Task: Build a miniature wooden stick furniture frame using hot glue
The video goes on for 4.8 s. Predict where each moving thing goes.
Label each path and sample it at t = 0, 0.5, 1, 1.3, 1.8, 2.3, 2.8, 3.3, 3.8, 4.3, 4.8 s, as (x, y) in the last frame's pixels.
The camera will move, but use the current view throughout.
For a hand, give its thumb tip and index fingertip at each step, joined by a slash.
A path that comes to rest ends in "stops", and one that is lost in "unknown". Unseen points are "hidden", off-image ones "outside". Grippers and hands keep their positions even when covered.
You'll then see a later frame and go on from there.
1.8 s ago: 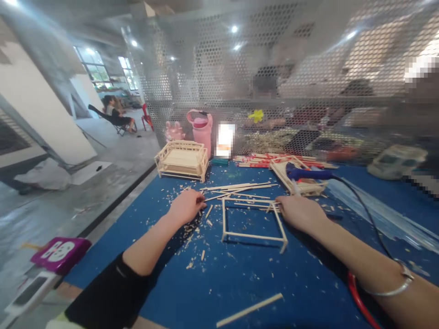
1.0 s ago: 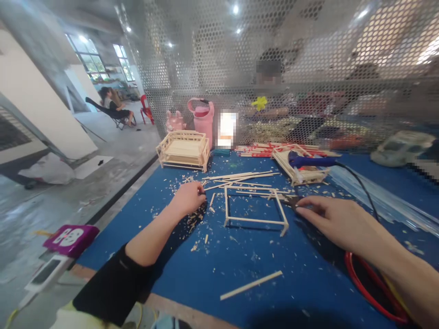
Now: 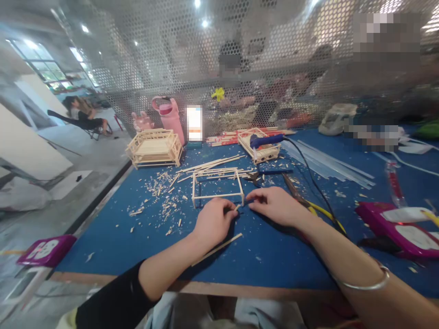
short wooden stick piece: (237, 207) (240, 201) (200, 216) (242, 258) (245, 237) (249, 241) (255, 248) (250, 244) (228, 236) (227, 230) (219, 233)
scissors with red and yellow handles: (307, 206) (307, 206) (307, 206) (298, 211) (311, 257) (279, 287) (278, 281) (281, 276) (280, 250) (263, 266) (255, 266)
left hand: (233, 211)/(236, 213) (239, 203)/(240, 208) (203, 221)/(204, 240) (236, 258)/(233, 281) (248, 242)/(252, 250) (245, 248)/(245, 276) (246, 255)/(246, 282) (244, 252)/(255, 273) (231, 228)/(234, 234) (229, 231)/(226, 229) (223, 233)/(216, 233)
right hand: (250, 204)/(245, 204) (247, 207)/(240, 206) (273, 212)/(267, 213) (305, 218)/(301, 208) (318, 275)/(316, 268) (274, 295)/(273, 270) (268, 276)/(281, 279) (287, 269)/(291, 279) (270, 246)/(293, 272) (254, 265)/(268, 273) (245, 266)/(250, 261)

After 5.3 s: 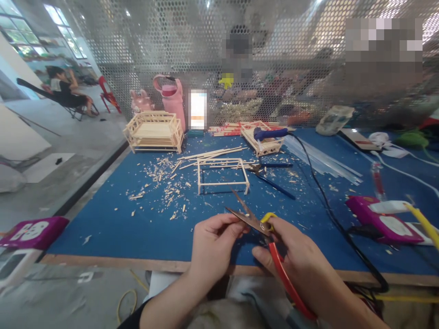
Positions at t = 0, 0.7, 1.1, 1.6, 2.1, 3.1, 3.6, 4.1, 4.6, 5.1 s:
short wooden stick piece: (244, 218) (248, 219) (247, 216) (249, 225) (249, 227) (242, 191) stops
scissors with red and yellow handles: (271, 243) (274, 248) (272, 247) (270, 247) (274, 252) (301, 189) stops
left hand: (244, 221)/(251, 223) (239, 226)/(253, 227) (239, 222)/(248, 221) (245, 229)/(259, 232) (246, 228)/(255, 236) (240, 194)/(243, 195) (240, 190)/(241, 191) (242, 189)/(242, 190) (239, 193)/(239, 191) (242, 191)/(242, 194)
right hand: (258, 244)/(265, 242) (262, 242)/(273, 250) (274, 252)/(271, 250) (269, 250)/(268, 247) (268, 251)/(270, 257) (252, 194)/(248, 191) (246, 192)/(243, 196) stops

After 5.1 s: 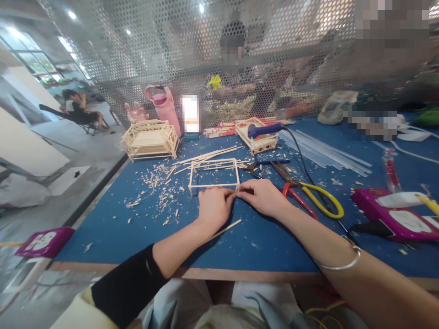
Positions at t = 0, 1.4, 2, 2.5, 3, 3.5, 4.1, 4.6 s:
blue hot glue gun: (262, 131) (262, 131) (262, 131) (262, 131) (262, 131) (262, 131) (262, 131) (253, 133)
left hand: (235, 194)/(237, 196) (235, 186)/(239, 185) (233, 187)/(238, 184) (226, 187)/(235, 179) (225, 202)/(226, 203) (233, 193)/(231, 198) (223, 197)/(228, 199) (224, 201)/(223, 211)
right hand: (238, 193)/(236, 198) (240, 193)/(239, 199) (239, 196)/(240, 200) (245, 195)/(235, 193) (242, 195)/(234, 195) (237, 192)/(230, 195) (251, 186)/(247, 184) (253, 134)/(252, 129)

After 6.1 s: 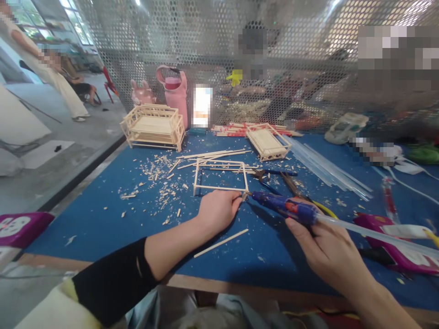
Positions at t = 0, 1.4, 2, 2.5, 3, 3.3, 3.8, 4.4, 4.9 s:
blue hot glue gun: (289, 208) (276, 136) (277, 142) stops
long wooden stick: (221, 243) (221, 243) (220, 247) (255, 218) (251, 211) stops
left hand: (241, 198)/(242, 200) (230, 189)/(232, 182) (230, 191)/(231, 186) (230, 191)/(235, 189) (228, 192)/(236, 192) (228, 191)/(236, 192) (227, 191)/(236, 192) (225, 188)/(234, 192) (224, 187)/(234, 192)
right hand: (289, 219)/(278, 206) (281, 143)/(274, 132) (239, 240)/(234, 241) (276, 219)/(273, 222) (251, 202)/(253, 197) (246, 201)/(245, 201) (244, 199)/(243, 202) stops

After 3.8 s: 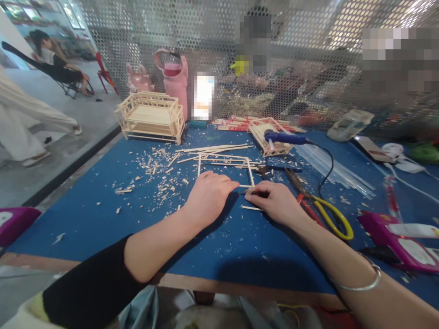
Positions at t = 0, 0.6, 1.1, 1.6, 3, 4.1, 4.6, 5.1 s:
rectangular wooden stick frame: (225, 172) (223, 170) (222, 169) (222, 169) (232, 171) (230, 160) (233, 177) (240, 189)
short wooden stick piece: (248, 192) (247, 192) (247, 190) (247, 189) hidden (250, 206) (311, 165) (292, 142)
left hand: (230, 187)/(238, 188) (228, 183)/(237, 188) (227, 182)/(237, 187) (224, 183)/(237, 186) (232, 164)/(237, 164) (226, 161)/(231, 153) (236, 156)/(238, 148) (256, 171)/(254, 164)
right hand: (247, 195)/(246, 199) (245, 194)/(243, 198) (244, 194)/(243, 199) (245, 193)/(245, 197) (259, 202)/(249, 183) (252, 202)/(247, 209) (307, 175)/(298, 177) (305, 153)/(294, 159)

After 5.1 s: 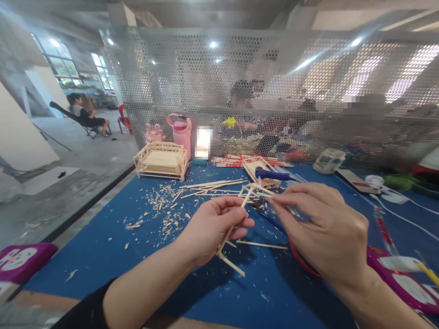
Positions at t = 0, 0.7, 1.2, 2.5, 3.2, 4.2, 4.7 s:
rectangular wooden stick frame: (237, 224) (240, 230) (240, 230) (243, 260) (239, 251) (242, 261) (241, 261)
short wooden stick piece: (265, 191) (268, 200) (261, 195) (253, 209) (238, 204) (240, 209) (240, 210)
left hand: (247, 210)/(244, 204) (254, 214)/(245, 209) (256, 220)/(246, 213) (253, 235)/(242, 231) (233, 212)/(233, 204) (233, 216)/(241, 213) (231, 216)/(239, 213)
right hand: (277, 197)/(271, 201) (280, 206)/(276, 206) (276, 199)/(277, 215) (250, 211)/(255, 208) (238, 203)/(242, 197) (238, 209)/(245, 201) (244, 216)/(244, 198)

